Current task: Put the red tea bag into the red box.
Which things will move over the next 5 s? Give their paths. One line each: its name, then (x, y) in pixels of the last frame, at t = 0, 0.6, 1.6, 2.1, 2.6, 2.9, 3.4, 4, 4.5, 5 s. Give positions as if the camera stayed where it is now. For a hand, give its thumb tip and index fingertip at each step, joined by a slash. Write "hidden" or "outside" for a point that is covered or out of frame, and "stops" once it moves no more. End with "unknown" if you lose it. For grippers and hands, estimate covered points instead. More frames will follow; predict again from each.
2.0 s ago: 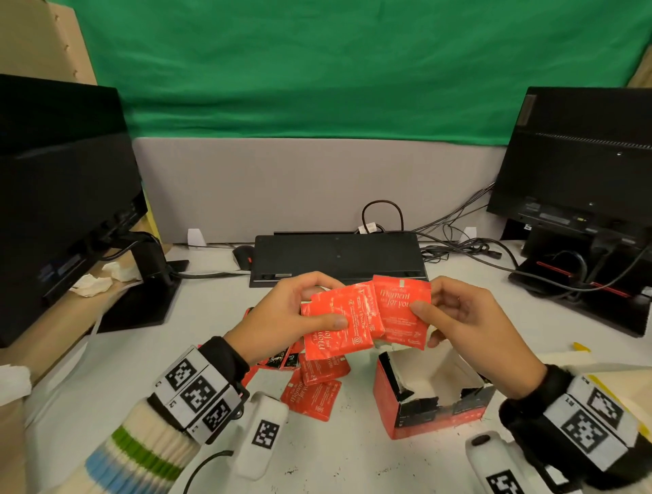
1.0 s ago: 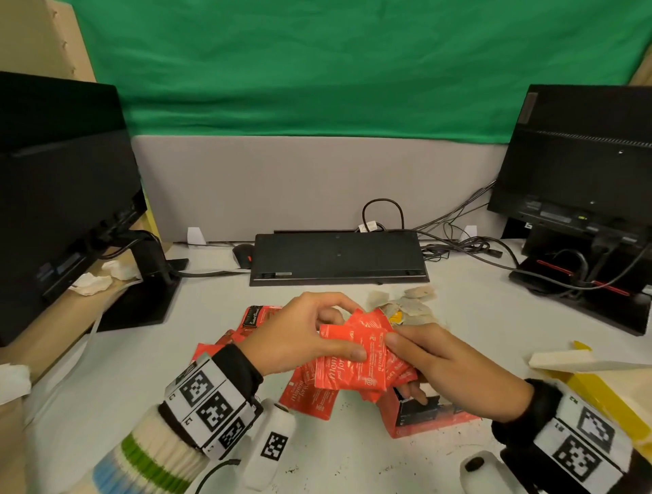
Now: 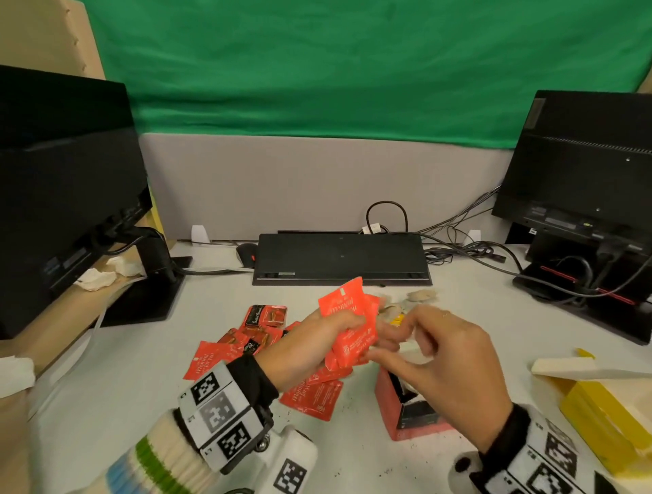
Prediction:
bunch of red tea bags: (349, 323) (366, 333) (412, 377) hidden hidden hidden hidden hidden hidden hidden
bunch of red tea bags: (315, 392) (315, 392) (315, 392) (315, 392) (315, 392) (315, 392) (315, 392) (328, 388) (322, 375) (384, 352)
red and black tea box: (416, 405) (416, 405) (418, 406) (432, 414) (432, 415) (432, 412) (439, 409) stops
left hand: (365, 314)/(391, 308) (389, 371)/(390, 361) (419, 418)/(408, 362) (427, 425)/(401, 369) (426, 429)/(396, 376) (427, 428)/(398, 370) (321, 412)/(338, 333) (310, 401)/(333, 359) (314, 372)/(312, 366) (359, 325)/(372, 328)
right hand: (364, 357)/(395, 334) (364, 397)/(360, 305) (421, 371)/(429, 381) (418, 382)/(407, 405) (399, 387)/(424, 413) (392, 389)/(417, 404) (425, 354)/(447, 378) (421, 358)/(436, 376) (421, 356)/(434, 372) (389, 335)/(383, 309)

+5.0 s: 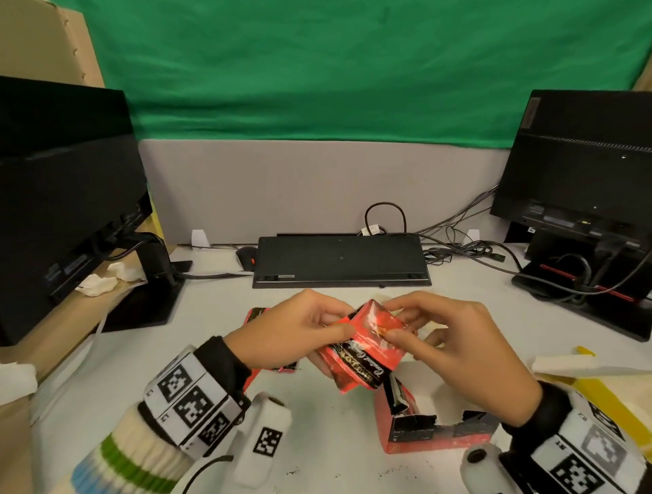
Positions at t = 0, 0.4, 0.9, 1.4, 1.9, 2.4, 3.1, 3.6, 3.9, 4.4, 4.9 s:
bunch of red tea bags: (362, 346) (384, 310) (379, 308) (393, 316) (401, 340) (398, 343) (454, 392) (422, 399) (422, 394) hidden hidden
bunch of red tea bags: (293, 343) (293, 343) (293, 343) (293, 343) (293, 343) (293, 343) (293, 343) (293, 343) (293, 343) (304, 344) (397, 274)
left hand: (356, 326)/(369, 328) (349, 307)/(353, 291) (363, 295)/(372, 277) (387, 326)/(390, 319) (410, 383)/(393, 342) (409, 387)/(385, 347) (411, 425)/(401, 362) (406, 417)/(398, 342) (298, 348)/(313, 313) (281, 360)/(309, 328) (344, 285)/(349, 276)
right hand: (386, 335)/(380, 309) (428, 307)/(410, 277) (407, 315)/(425, 333) (407, 291)/(390, 334) (400, 332)/(401, 343) (400, 337)/(405, 349) (440, 360)/(450, 369) (425, 379)/(426, 403) (432, 382)/(428, 406) (422, 376)/(420, 382) (418, 324)/(418, 332)

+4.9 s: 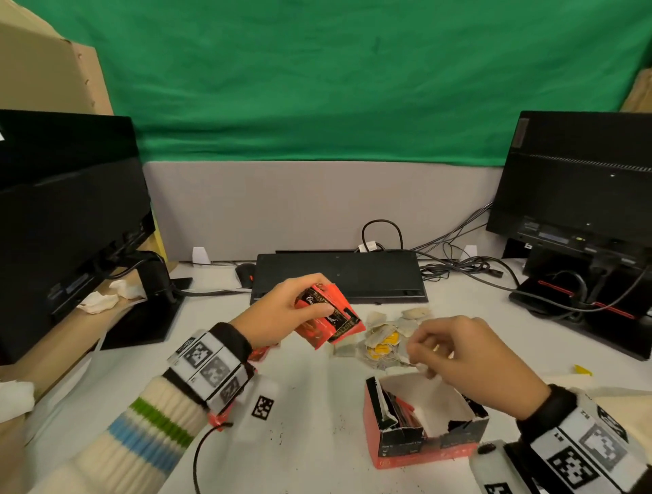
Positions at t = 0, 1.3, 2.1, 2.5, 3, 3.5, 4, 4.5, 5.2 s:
bunch of red tea bags: (329, 314) (327, 327) (373, 345) (369, 336) (352, 344) (373, 359) (376, 351) (369, 344) (428, 374)
left hand: (334, 304)/(339, 296) (340, 308)/(320, 312) (352, 311)/(348, 330) (382, 333)/(364, 324) (367, 327)/(356, 317) (387, 349)/(381, 325) (378, 331)/(378, 307) (367, 328)/(370, 302) (398, 405)/(389, 346)
right hand: (405, 344)/(405, 351) (419, 322)/(406, 323) (406, 321)/(407, 328) (405, 318)/(406, 334) (378, 337)/(385, 301) (363, 383)/(369, 330) (362, 386)/(386, 329) (380, 397)/(372, 302) (442, 360)/(435, 357)

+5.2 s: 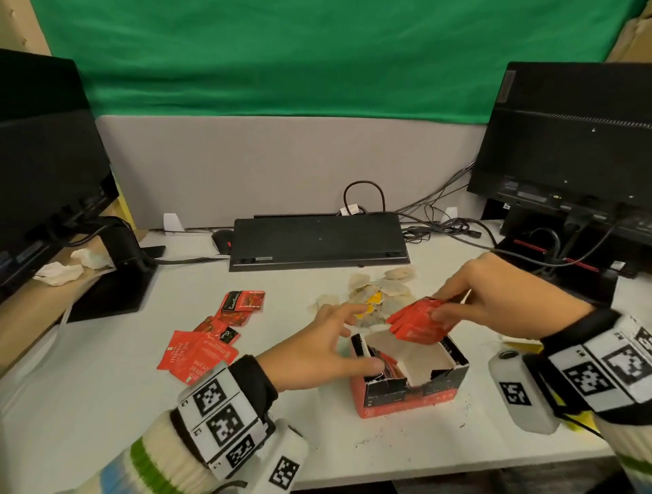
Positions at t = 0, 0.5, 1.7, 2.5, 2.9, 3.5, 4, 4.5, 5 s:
bunch of red tea bags: (419, 321) (397, 356) hidden hidden hidden hidden hidden hidden hidden
bunch of red tea bags: (240, 306) (240, 306) (249, 303) (275, 272) (348, 281) (370, 283) (378, 313) (394, 306) (419, 356)
left hand: (383, 357)/(374, 303) (389, 381)/(377, 316) (258, 317)/(250, 290) (277, 285)/(275, 275) (347, 277)/(352, 270) (344, 286)/(339, 279) (354, 307)/(371, 276) (377, 302)/(376, 291) (409, 342)/(416, 347)
right hand: (427, 313)/(420, 311) (384, 347)/(411, 361) (411, 329)/(409, 340) (409, 301)/(411, 310) (373, 296)/(369, 288) (402, 262)/(395, 266) (384, 295)/(387, 245) (408, 307)/(398, 295) (447, 345)/(441, 348)

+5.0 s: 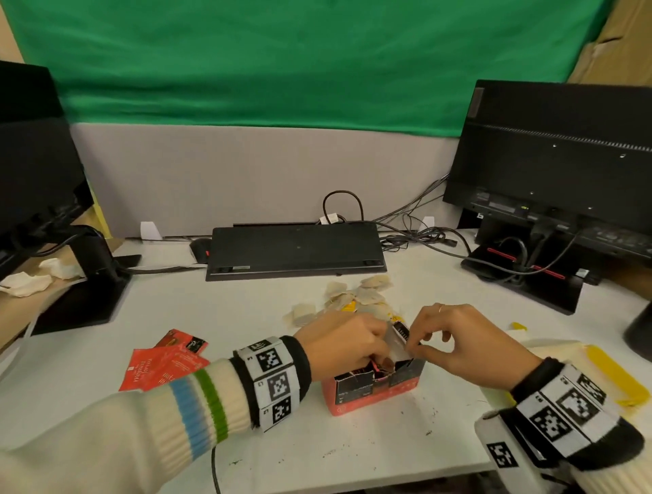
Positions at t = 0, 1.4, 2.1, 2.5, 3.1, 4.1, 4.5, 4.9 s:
bunch of red tea bags: (163, 363) (166, 370) (204, 371) (227, 364) (277, 335) (292, 286) (295, 284) (286, 293)
red and black tea box: (375, 375) (359, 366) (362, 366) (356, 368) (338, 369) stops
left hand: (376, 351)/(384, 356) (169, 383)/(190, 317) (208, 387)/(210, 341) (232, 372)/(239, 340) (289, 333)/(301, 312) (278, 288)/(282, 266) (282, 284)/(282, 264) (291, 291)/(306, 280)
right hand: (412, 353)/(405, 356) (368, 391)/(364, 368) (369, 391)/(371, 347) (352, 359)/(346, 320) (329, 330)/(320, 306) (360, 294)/(357, 286) (363, 290)/(361, 284) (345, 307)/(346, 307)

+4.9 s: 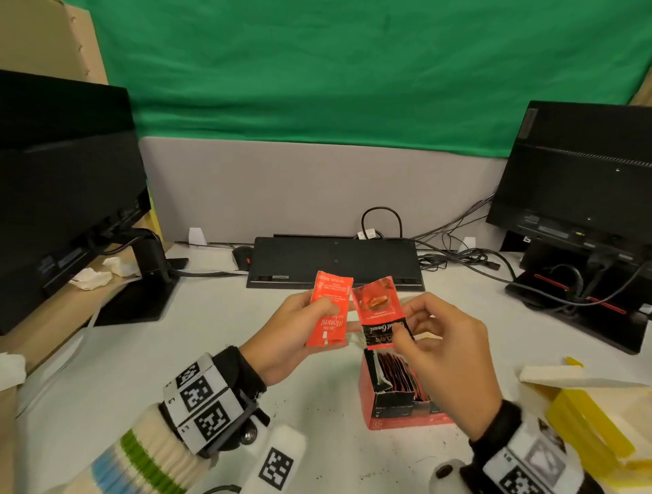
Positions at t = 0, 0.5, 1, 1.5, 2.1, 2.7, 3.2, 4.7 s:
bunch of red tea bags: (356, 310) (356, 319) (374, 316) (359, 333) (437, 322) (415, 375) hidden hidden
red and black tea box: (406, 388) (406, 388) (406, 388) (406, 388) (406, 388) (409, 389) (412, 399) (380, 374)
left hand: (339, 305)/(353, 295) (367, 304)/(381, 324) (375, 326)/(351, 302) (354, 307)/(365, 298) (382, 340)/(376, 310) (398, 396)/(387, 341) (383, 413)/(378, 331) (354, 393)/(347, 308)
right hand: (394, 326)/(397, 326) (361, 343)/(352, 331) (379, 331)/(382, 319) (351, 369)/(354, 300) (439, 312)/(435, 308) (406, 370)/(424, 373) (429, 341)/(458, 363) (405, 356)/(405, 352)

